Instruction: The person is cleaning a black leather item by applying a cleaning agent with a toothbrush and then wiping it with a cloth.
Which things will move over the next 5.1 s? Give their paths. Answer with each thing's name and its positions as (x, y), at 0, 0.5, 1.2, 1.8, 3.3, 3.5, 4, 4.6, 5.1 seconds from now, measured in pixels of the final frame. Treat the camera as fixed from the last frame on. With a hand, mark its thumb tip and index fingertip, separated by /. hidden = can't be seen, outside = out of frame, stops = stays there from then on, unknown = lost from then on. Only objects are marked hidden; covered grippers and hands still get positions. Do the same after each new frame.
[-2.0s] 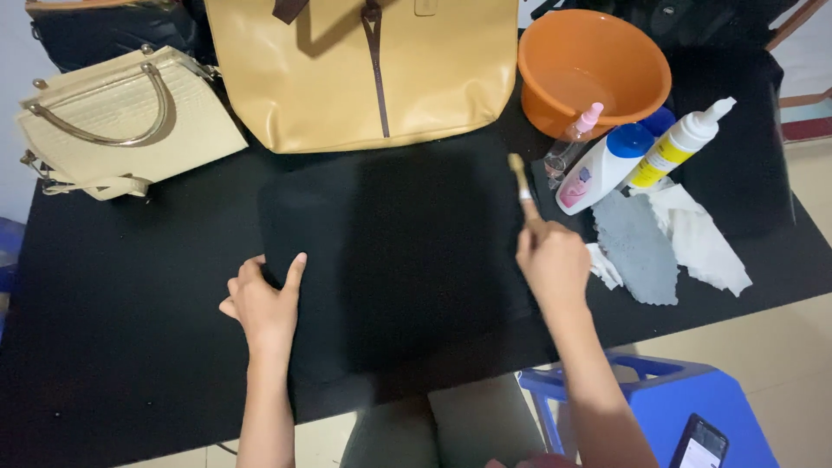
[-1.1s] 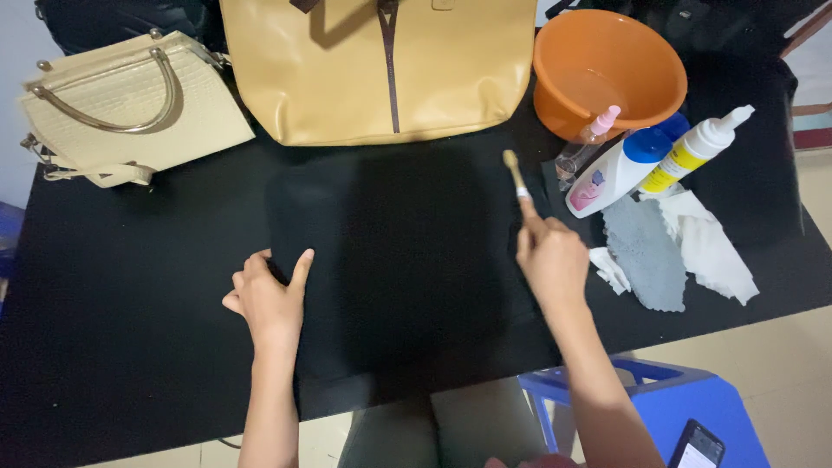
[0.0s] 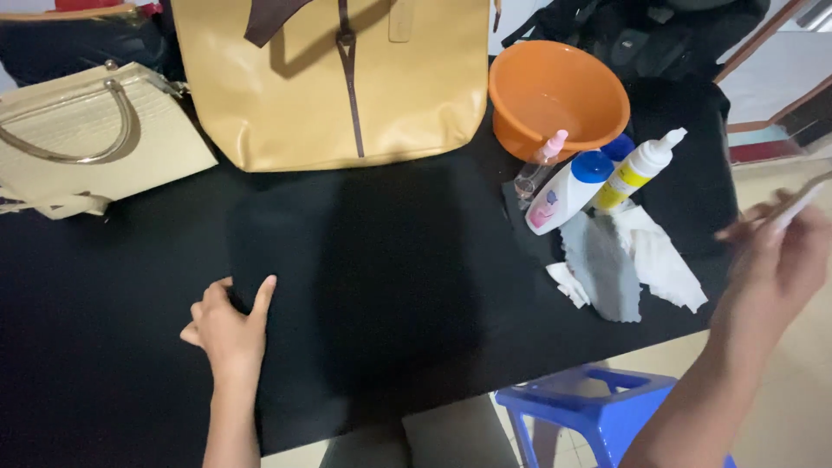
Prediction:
wooden toothbrush with white grip: (793, 211) (697, 139) (547, 215) (426, 307) (422, 316) (425, 315) (423, 317) (542, 286) outside
white pump bottle with yellow label: (634, 172) (637, 171) (500, 287) (353, 317) (358, 312) (360, 310) (357, 310) (494, 356) (721, 207)
left hand: (271, 283)/(231, 283) (268, 282)/(229, 284) (482, 330)/(452, 243) (388, 308)/(367, 270) (385, 310)/(380, 271) (386, 309)/(381, 273) (383, 308)/(380, 274) (509, 373)/(474, 283) (403, 351)/(325, 273)
right hand: (775, 214)/(779, 196) (642, 159)/(647, 158) (505, 282)/(526, 239) (450, 350)/(418, 325) (446, 351)/(409, 323) (451, 347)/(422, 371) (448, 354)/(412, 329) (501, 342)/(500, 335) (773, 166)/(793, 168)

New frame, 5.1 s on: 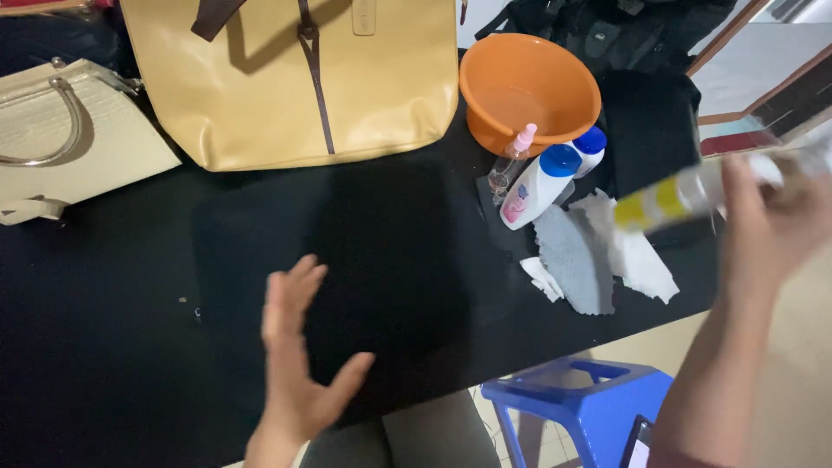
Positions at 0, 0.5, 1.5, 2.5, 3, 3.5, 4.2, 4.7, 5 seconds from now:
wooden toothbrush with white grip: (806, 162) (671, 92) (484, 201) (441, 198) (449, 193) (444, 199) (452, 203) (454, 207) (447, 211)
white pump bottle with yellow label: (682, 195) (601, 158) (589, 147) stops
left hand: (366, 348)/(279, 271) (203, 380)/(122, 339) (202, 258)/(173, 249) (225, 267)/(197, 266) stops
right hand: (734, 153)/(753, 154) (630, 123)/(641, 130) (504, 219)/(496, 200) (455, 225)/(449, 199) (459, 228)/(451, 193) (455, 236)/(443, 203) (461, 235)/(463, 231) (465, 237)/(468, 237) (460, 241)/(461, 236)

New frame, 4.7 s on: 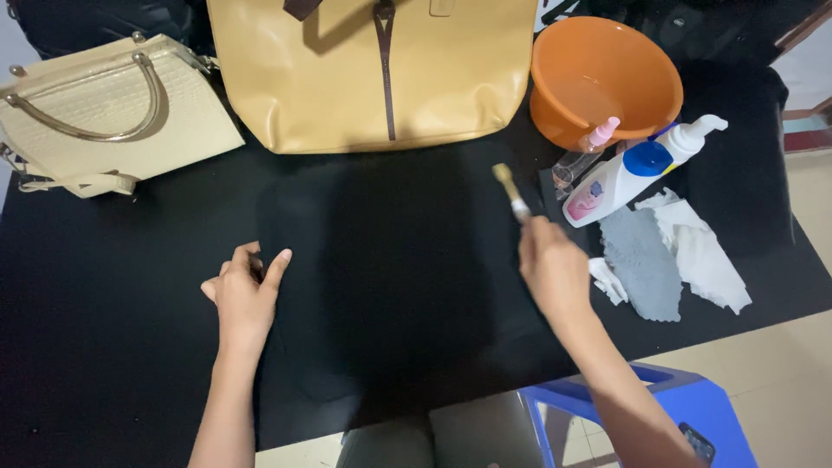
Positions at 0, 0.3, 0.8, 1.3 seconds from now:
right hand: (528, 236)/(532, 236) (523, 240)/(524, 234) (526, 222)/(526, 220) (532, 217)/(529, 208)

